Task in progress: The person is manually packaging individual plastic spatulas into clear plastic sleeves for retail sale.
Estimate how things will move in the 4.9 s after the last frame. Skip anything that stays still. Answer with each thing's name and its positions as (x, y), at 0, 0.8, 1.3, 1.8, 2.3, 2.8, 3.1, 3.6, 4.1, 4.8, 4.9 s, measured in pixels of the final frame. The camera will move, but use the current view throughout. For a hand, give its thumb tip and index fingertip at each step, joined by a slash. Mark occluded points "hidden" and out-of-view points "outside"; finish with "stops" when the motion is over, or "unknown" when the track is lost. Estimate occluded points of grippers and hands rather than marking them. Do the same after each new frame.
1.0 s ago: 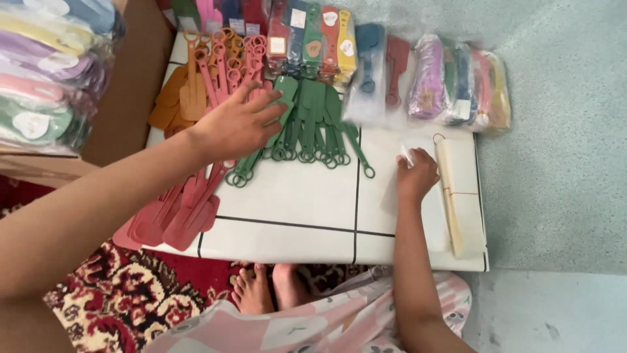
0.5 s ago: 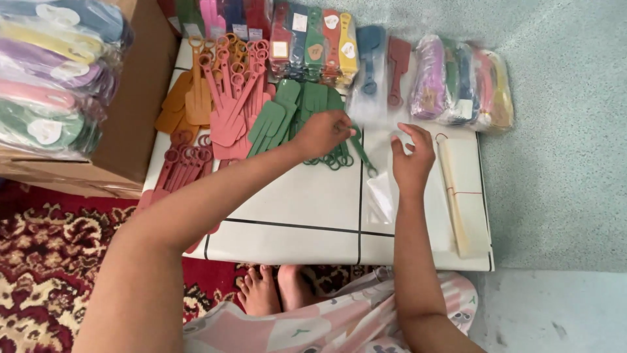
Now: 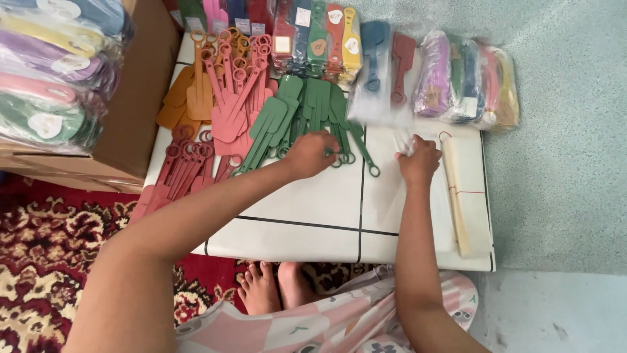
clear plastic sleeve: (394, 178) (337, 124) (328, 111) (319, 113) (329, 95) (313, 96) (317, 96) (330, 99) (336, 94) (319, 131) (312, 132)
left hand: (334, 156)/(336, 151) (342, 95)/(344, 86) (291, 80)/(291, 70) (277, 83)/(276, 81) (282, 72)/(284, 68) (274, 80)/(272, 82) (282, 74)/(277, 83) (281, 78)/(280, 75) (310, 73)/(301, 56) (361, 125)/(358, 111) (351, 121)/(350, 116)
right hand: (399, 155)/(414, 140) (330, 169)/(331, 153) (361, 148)/(364, 143) (356, 149)/(360, 146) (389, 111)/(387, 111) (381, 117)/(372, 124) (382, 117)/(373, 124) (388, 119)/(393, 118) (391, 121)/(396, 123) (385, 130)/(383, 130) (383, 131)/(382, 130)

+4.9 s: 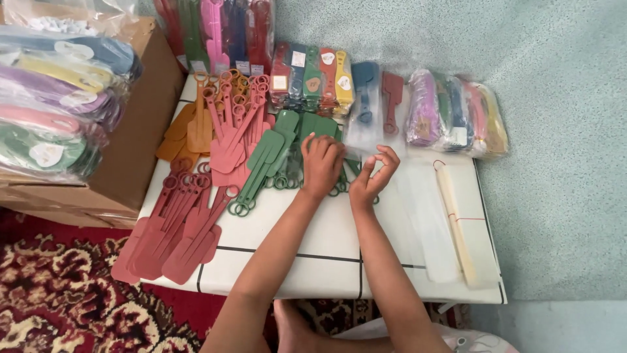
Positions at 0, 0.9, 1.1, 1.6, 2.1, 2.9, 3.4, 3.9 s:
clear plastic sleeve: (308, 160) (305, 154) (307, 154) (317, 143) (319, 150) (311, 153) (308, 151) (304, 150)
dark red plastic spatula: (200, 240) (195, 234) (177, 218) (384, 124) (374, 134) (374, 135) (371, 134) (391, 129)
left hand: (345, 150)/(344, 144) (334, 140)/(339, 128) (331, 141)/(337, 127) (334, 133)/(332, 131) (347, 147)/(342, 133) (345, 140)/(337, 136) (338, 136)/(338, 134) (334, 134)/(332, 135)
right hand: (376, 156)/(375, 156) (201, 229)/(195, 227) (201, 206)/(188, 199) (375, 125)/(385, 116) (358, 130)/(372, 127) (362, 132)/(367, 130) (362, 130)/(362, 128) (387, 128)/(386, 118)

